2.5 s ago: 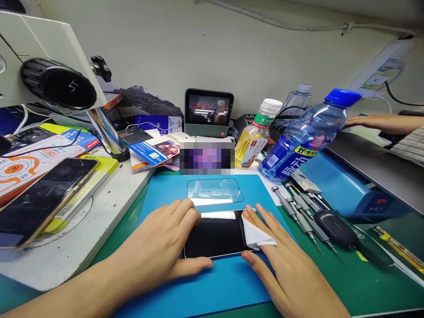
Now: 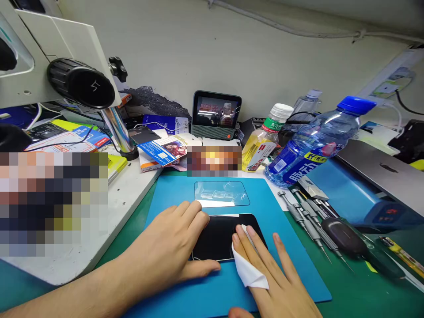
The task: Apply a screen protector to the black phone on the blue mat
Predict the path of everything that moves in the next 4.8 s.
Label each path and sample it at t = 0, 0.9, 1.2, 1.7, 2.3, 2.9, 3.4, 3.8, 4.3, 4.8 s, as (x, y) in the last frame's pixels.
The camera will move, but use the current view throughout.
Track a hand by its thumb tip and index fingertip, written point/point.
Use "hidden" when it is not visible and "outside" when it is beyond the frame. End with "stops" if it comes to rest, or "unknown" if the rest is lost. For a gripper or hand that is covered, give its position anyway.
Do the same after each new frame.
white cleaning cloth: (248, 269) (223, 236) (226, 268) (222, 262) (206, 270) (191, 252) (196, 258) (191, 237) (201, 240) (193, 246)
left hand: (215, 267)/(202, 232) (208, 257)/(201, 235) (214, 263)/(202, 233) (214, 265)/(205, 230) (192, 273)/(200, 220) (187, 269)/(187, 222) (186, 266)/(185, 224) (182, 247)/(178, 219) (182, 247)/(179, 219) (180, 234)/(175, 218)
right hand: (225, 302)/(230, 240) (204, 257)/(208, 219) (208, 297)/(210, 242) outside/(209, 242) (188, 309)/(194, 246) (174, 305)/(186, 240) (175, 308)/(189, 244) (176, 270)/(187, 225) (180, 282)/(191, 227) (177, 284)/(188, 230)

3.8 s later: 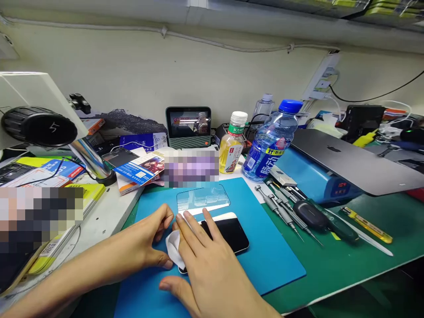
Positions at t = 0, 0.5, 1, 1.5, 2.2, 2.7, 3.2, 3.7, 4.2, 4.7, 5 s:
white cleaning cloth: (175, 247) (184, 247) (176, 255) (182, 266) (190, 240) (200, 240) (207, 237) (213, 234) (225, 231) (233, 234) (244, 254)
left hand: (168, 259)/(161, 232) (168, 259)/(162, 233) (163, 247)/(157, 232) (165, 234)/(153, 223) (172, 227)/(155, 226) (193, 272)/(198, 219) (195, 261)/(198, 212) (195, 261)/(198, 212) (195, 260)/(200, 215) (195, 262)/(198, 214) (195, 261)/(197, 212)
right hand: (161, 283)/(171, 236) (166, 294)/(174, 237) (163, 297)/(170, 241) (171, 313)/(173, 252) (178, 273)/(179, 234) (187, 268)/(187, 224) (194, 264)/(194, 223) (205, 257)/(204, 224) (218, 253)/(219, 232) (224, 256)/(224, 222) (236, 287)/(231, 238)

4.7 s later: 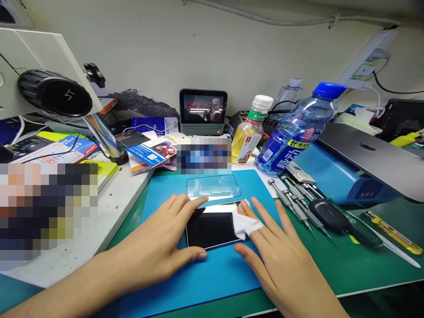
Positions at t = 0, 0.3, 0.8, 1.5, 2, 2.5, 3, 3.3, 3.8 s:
white cleaning cloth: (245, 225) (257, 247) (255, 239) (286, 194) hidden hidden hidden hidden hidden
left hand: (205, 247)/(211, 202) (205, 247)/(210, 200) (205, 247)/(210, 198) (193, 205)/(189, 178) (194, 202)/(188, 175) (194, 201)/(190, 176) (194, 201)/(191, 176) (196, 203)/(191, 177) (195, 202)/(193, 178)
right hand: (234, 245)/(236, 212) (246, 276)/(244, 229) (250, 251)/(240, 228) (281, 185)/(277, 174) (239, 197)/(229, 169) stops

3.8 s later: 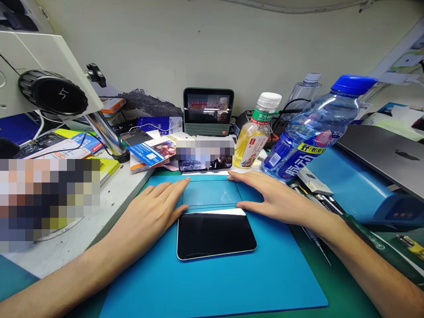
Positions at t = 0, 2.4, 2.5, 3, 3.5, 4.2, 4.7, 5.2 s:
clear glass screen protector: (211, 193) (221, 216) (217, 209) (217, 209) (221, 229) (219, 232) stops
left hand: (188, 206)/(189, 181) (171, 218)/(188, 203) (184, 215)/(190, 182) (197, 226)/(193, 187) (195, 249)/(199, 207) (197, 260)/(201, 213) (194, 257)/(201, 213) (172, 259)/(193, 200)
right hand: (236, 203)/(227, 174) (269, 203)/(231, 182) (283, 214)/(246, 160) (243, 234)/(234, 175) (247, 245)/(225, 197) (243, 250)/(219, 204) (242, 250)/(219, 204) (242, 250)/(222, 206)

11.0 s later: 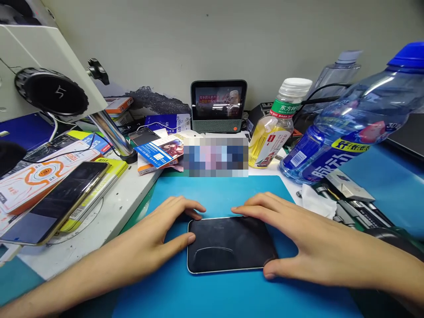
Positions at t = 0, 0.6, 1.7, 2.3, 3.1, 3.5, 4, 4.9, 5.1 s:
left hand: (195, 234)/(204, 213) (197, 233)/(205, 215) (199, 234)/(203, 216) (197, 234)/(204, 215) (195, 240)/(206, 218) (196, 244)/(208, 219) (196, 249)/(207, 218) (200, 251)/(210, 223) (200, 255)/(211, 224)
right hand: (265, 277)/(232, 214) (263, 286)/(231, 213) (267, 284)/(231, 212) (262, 284)/(230, 209) outside/(211, 244) (256, 314)/(218, 244) (250, 303)/(226, 245) (267, 256)/(254, 247) (272, 237)/(262, 246)

